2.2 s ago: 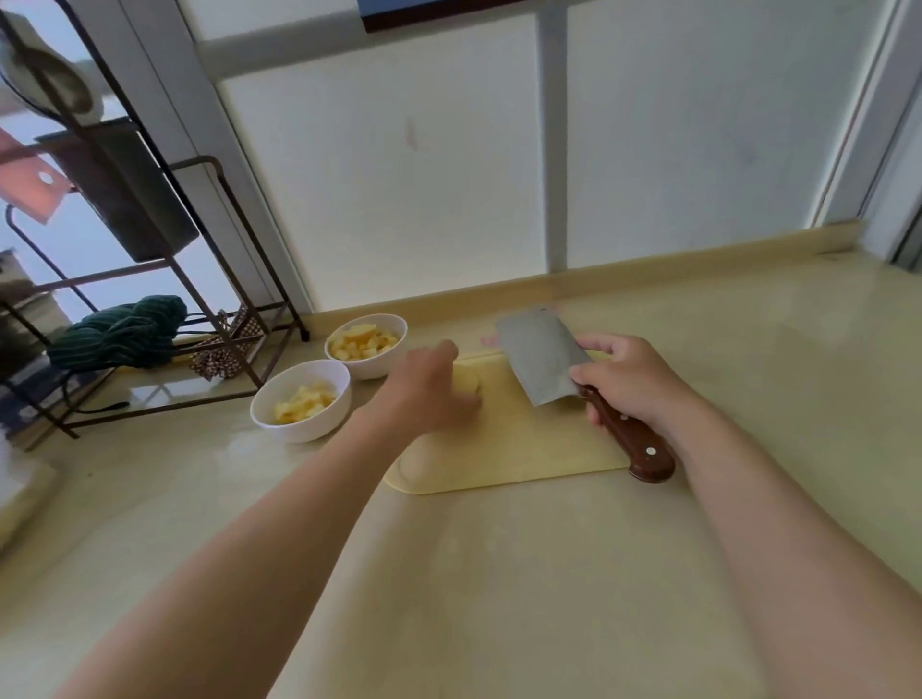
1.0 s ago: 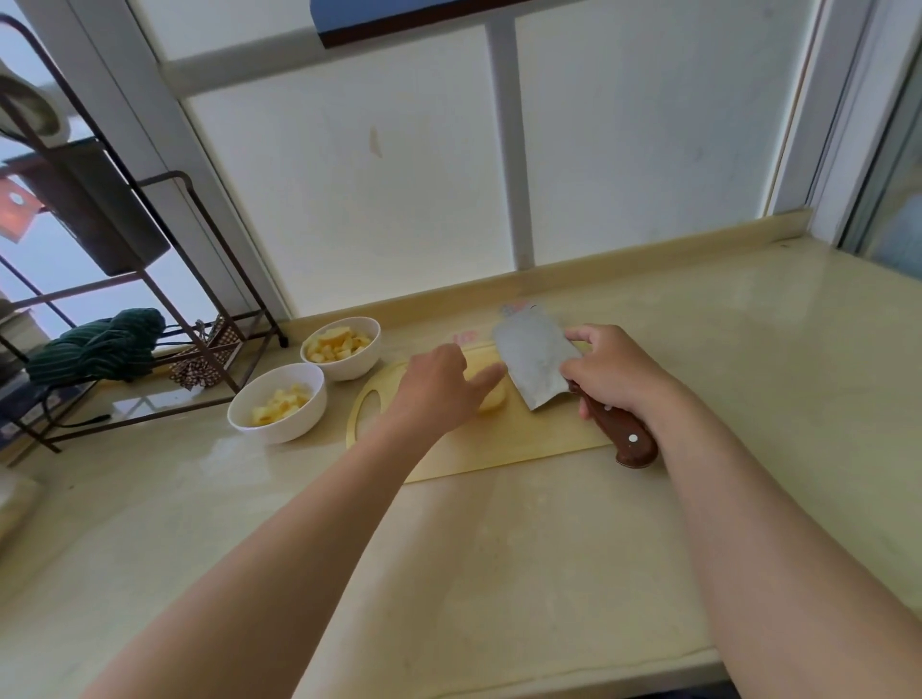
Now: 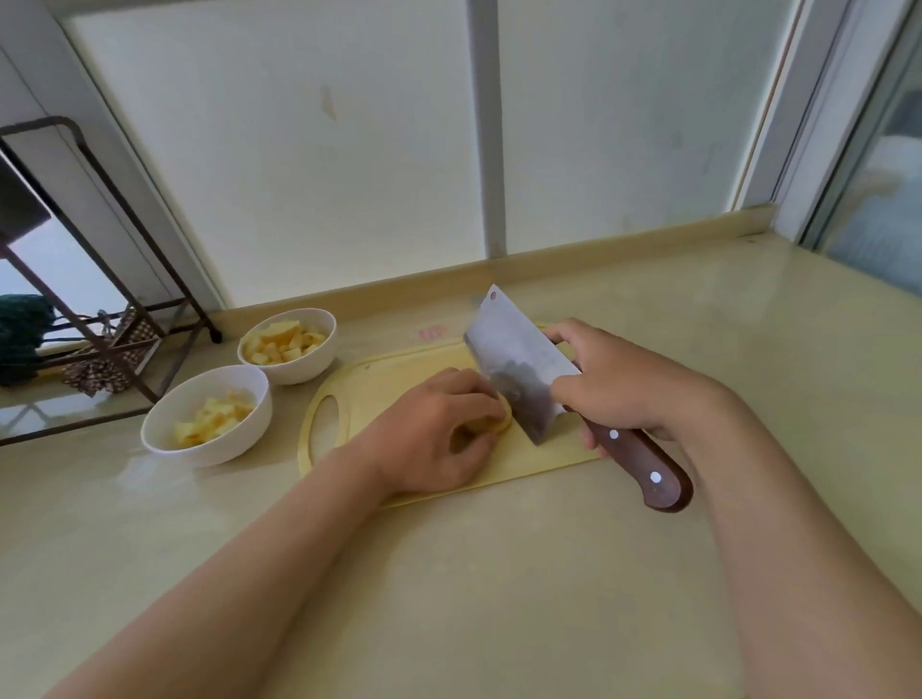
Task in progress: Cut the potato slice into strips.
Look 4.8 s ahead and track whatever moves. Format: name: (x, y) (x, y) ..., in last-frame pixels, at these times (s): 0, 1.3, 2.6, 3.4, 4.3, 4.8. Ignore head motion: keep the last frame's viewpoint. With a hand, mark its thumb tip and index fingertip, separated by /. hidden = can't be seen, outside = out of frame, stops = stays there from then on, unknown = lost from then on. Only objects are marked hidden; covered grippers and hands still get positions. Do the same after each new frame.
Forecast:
cleaver with brown wooden handle: (545, 378) (504, 395) (510, 394) (504, 405) (502, 403) (488, 399)
potato slice: (494, 415) (489, 429) (486, 421) (483, 429) stops
left hand: (491, 431)/(502, 419) (469, 437)/(496, 422) (467, 431)/(474, 430) (467, 434)/(480, 430) (462, 430)/(467, 435) (467, 429)/(476, 430)
right hand: (566, 381)/(530, 348) (525, 397)/(466, 303) (531, 397)/(477, 312) (526, 408)/(467, 316) (523, 409)/(472, 320) (513, 404)/(457, 310)

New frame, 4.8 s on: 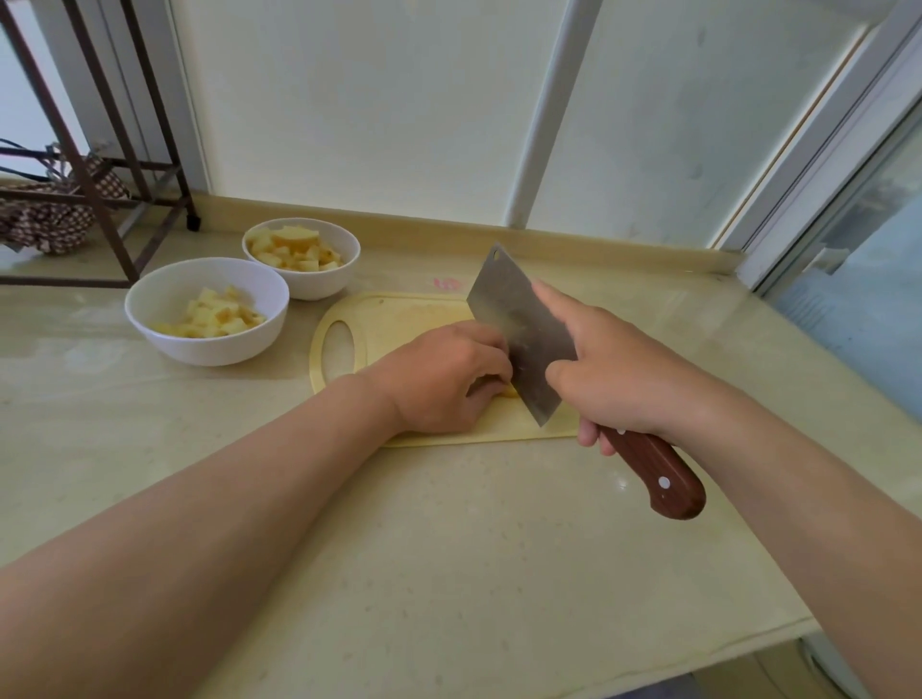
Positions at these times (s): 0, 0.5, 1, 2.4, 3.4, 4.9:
cleaver with brown wooden handle: (540, 357) (526, 362) (542, 363) (525, 360) (569, 340) (578, 355)
potato slice: (506, 389) (502, 389) (503, 385) (489, 380) (506, 366) (516, 379)
left hand: (498, 385)/(504, 387) (495, 384)/(502, 388) (488, 375)/(491, 385) (485, 369)/(485, 376) (514, 392)/(505, 321) (521, 410)/(524, 345)
right hand: (569, 367)/(526, 264) (551, 373)/(513, 271) (567, 372)/(521, 278) (549, 365)/(506, 280) (587, 356)/(576, 296) (597, 369)/(571, 299)

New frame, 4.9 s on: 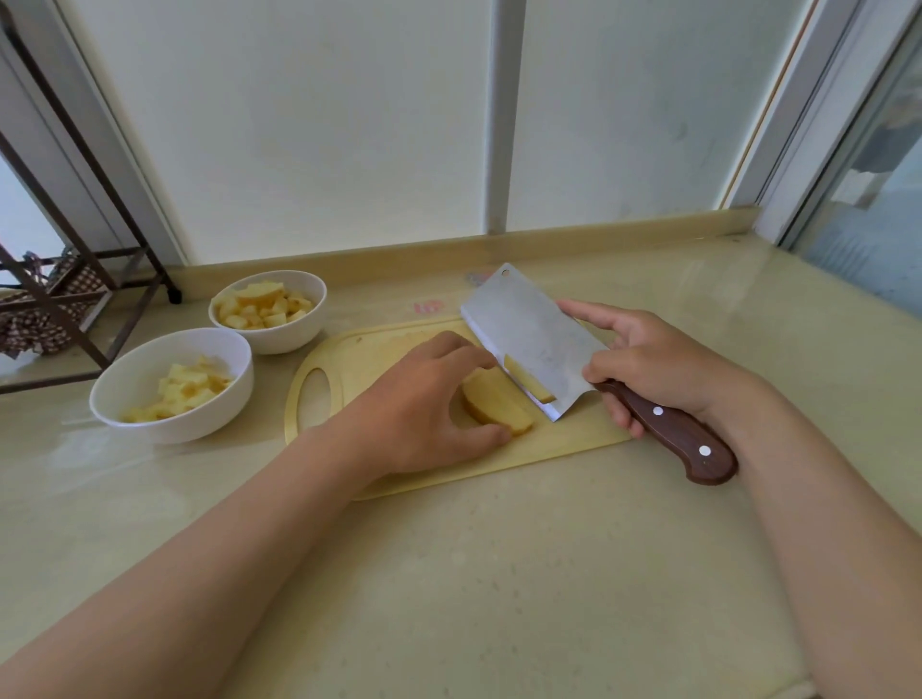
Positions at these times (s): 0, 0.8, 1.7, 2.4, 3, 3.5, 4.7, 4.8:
cleaver with brown wooden handle: (568, 360) (591, 333) (559, 317) (581, 313) (592, 341) (577, 367) (555, 384) (558, 393)
potato slice: (498, 401) (507, 412) (491, 407) (491, 407) (491, 408) (492, 405) (509, 415) (509, 418)
left hand: (508, 434)/(504, 362) (499, 426)/(516, 389) (451, 331)/(474, 313) (452, 340)/(466, 332) (477, 392)/(474, 356) (488, 434)/(495, 382) (498, 422)/(500, 419) (496, 424)/(503, 419)
right hand: (591, 373)/(550, 301) (605, 346)/(586, 268) (574, 337)/(544, 268) (595, 328)/(577, 266) (612, 354)/(584, 281) (605, 371)/(553, 288) (584, 388)/(525, 292) (587, 393)/(523, 296)

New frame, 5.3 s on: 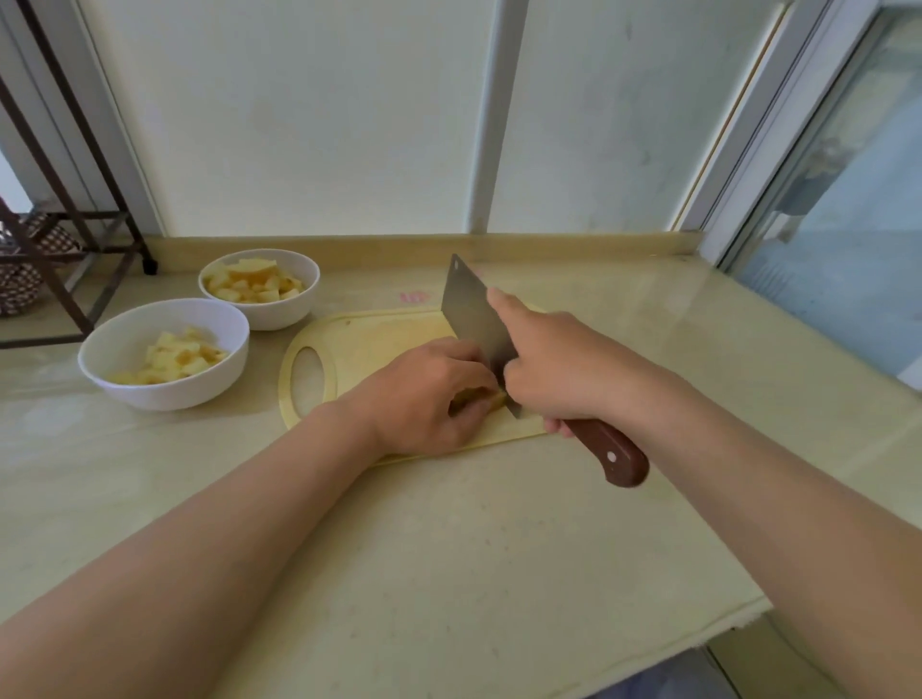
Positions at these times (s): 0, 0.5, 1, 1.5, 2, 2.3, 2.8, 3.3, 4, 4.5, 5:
cleaver with brown wooden handle: (497, 353) (524, 351) (526, 372) (486, 357) (526, 367) (511, 366) (503, 380) (464, 354) (573, 341) (580, 394) (536, 407)
potato slice: (487, 398) (488, 391) (484, 396) (481, 398) (483, 392) (474, 395) (464, 398) (463, 399) (478, 385) (478, 385) hidden
left hand: (490, 405)/(500, 401) (472, 402)/(474, 401) (467, 400)/(471, 402) (461, 401)/(473, 401) (466, 402)/(467, 400) (467, 394)/(466, 393) (444, 401)/(457, 403) (440, 394)/(452, 400) (420, 377)/(427, 366) (465, 377)/(441, 352) (506, 359)/(475, 372)
right hand: (524, 364)/(487, 274) (550, 354)/(506, 264) (552, 371)/(501, 283) (515, 366)/(476, 280) (557, 368)/(500, 282) (540, 371)/(491, 276) (537, 383)/(481, 291) (493, 361)/(453, 272) (602, 354)/(584, 279) (606, 406)/(575, 345) (544, 403)/(536, 391)

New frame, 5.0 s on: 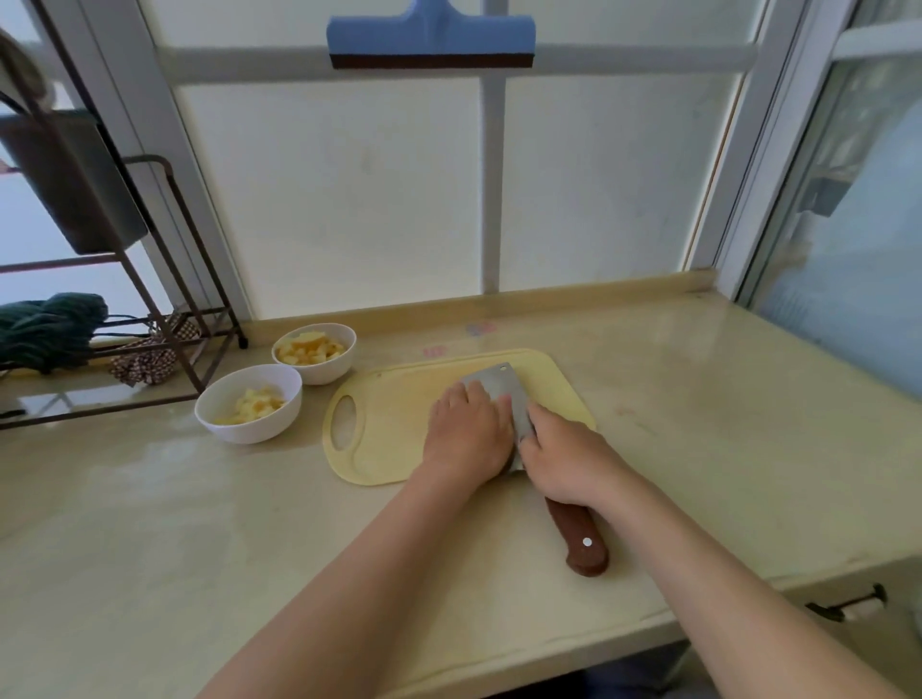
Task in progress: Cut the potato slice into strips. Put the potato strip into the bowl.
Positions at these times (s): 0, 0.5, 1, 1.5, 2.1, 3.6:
cleaver with brown wooden handle: (521, 437) (528, 444) (538, 439) (481, 407) (278, 407) (493, 409)
left hand: (494, 397)/(478, 411) (522, 399)/(514, 416) (539, 392)/(530, 413) (490, 357)/(478, 375) (288, 352)/(291, 373) (374, 340)/(381, 334)
right hand: (526, 433)/(524, 424) (541, 435)/(516, 429) (547, 425)/(534, 399) (490, 387)/(476, 368) (305, 389)/(275, 379) (510, 406)/(496, 371)

